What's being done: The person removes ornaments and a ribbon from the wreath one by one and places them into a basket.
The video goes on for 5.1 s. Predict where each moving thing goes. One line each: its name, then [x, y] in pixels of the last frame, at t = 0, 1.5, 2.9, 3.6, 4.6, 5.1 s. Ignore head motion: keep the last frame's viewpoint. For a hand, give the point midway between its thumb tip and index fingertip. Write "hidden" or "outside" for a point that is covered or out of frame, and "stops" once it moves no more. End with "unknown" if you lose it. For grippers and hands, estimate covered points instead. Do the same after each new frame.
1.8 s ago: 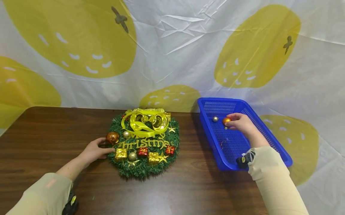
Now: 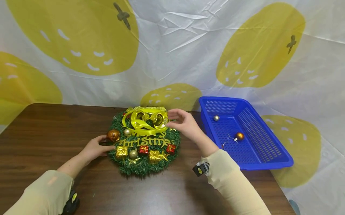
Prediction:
glittery gold ball ornament: [133, 155] [133, 155] [133, 155] [132, 152] [137, 136] [141, 132]
right hand: [169, 118] [140, 142] [136, 150] [135, 149] [141, 134] [145, 131]

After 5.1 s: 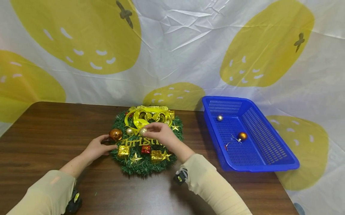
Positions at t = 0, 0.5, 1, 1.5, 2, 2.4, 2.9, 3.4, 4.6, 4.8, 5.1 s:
glittery gold ball ornament: [143, 132] [150, 128] [158, 124] [165, 120] [175, 113] [185, 108] [199, 104] [216, 102] [229, 109] [229, 112] [231, 115]
right hand: [147, 130] [154, 126] [161, 122] [168, 117] [177, 112] [187, 107] [199, 103] [215, 101] [228, 108] [227, 111] [229, 114]

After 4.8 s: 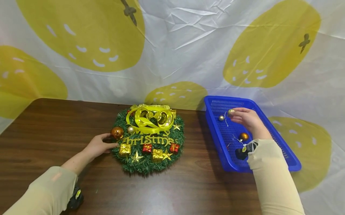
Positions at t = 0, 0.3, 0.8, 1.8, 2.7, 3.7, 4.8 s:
right hand: [230, 111] [231, 115] [233, 116] [213, 101] [189, 97] [161, 104] [138, 118]

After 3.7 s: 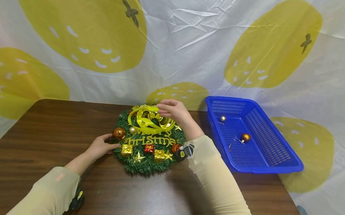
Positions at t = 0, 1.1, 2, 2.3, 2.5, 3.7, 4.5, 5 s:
small pale gold ball ornament: [133, 130] [133, 130] [130, 130] [128, 130] [129, 131] [132, 126] [137, 122] [142, 118]
right hand: [162, 104] [140, 118] [134, 127] [132, 130] [132, 131] [135, 125] [139, 121] [144, 117]

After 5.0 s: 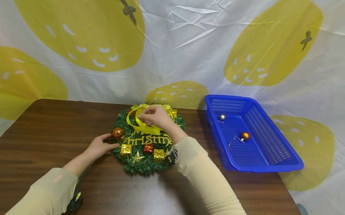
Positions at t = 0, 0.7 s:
small pale gold ball ornament: [141, 117] [161, 106]
right hand: [143, 116] [163, 105]

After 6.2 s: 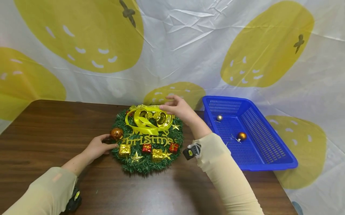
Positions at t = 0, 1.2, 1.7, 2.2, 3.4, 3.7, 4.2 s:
large shiny copper ball ornament: [116, 134] [116, 134] [116, 134] [116, 134] [116, 132] [118, 129] [120, 123]
right hand: [165, 102] [132, 116] [126, 122] [122, 125] [120, 130] [121, 126] [123, 121]

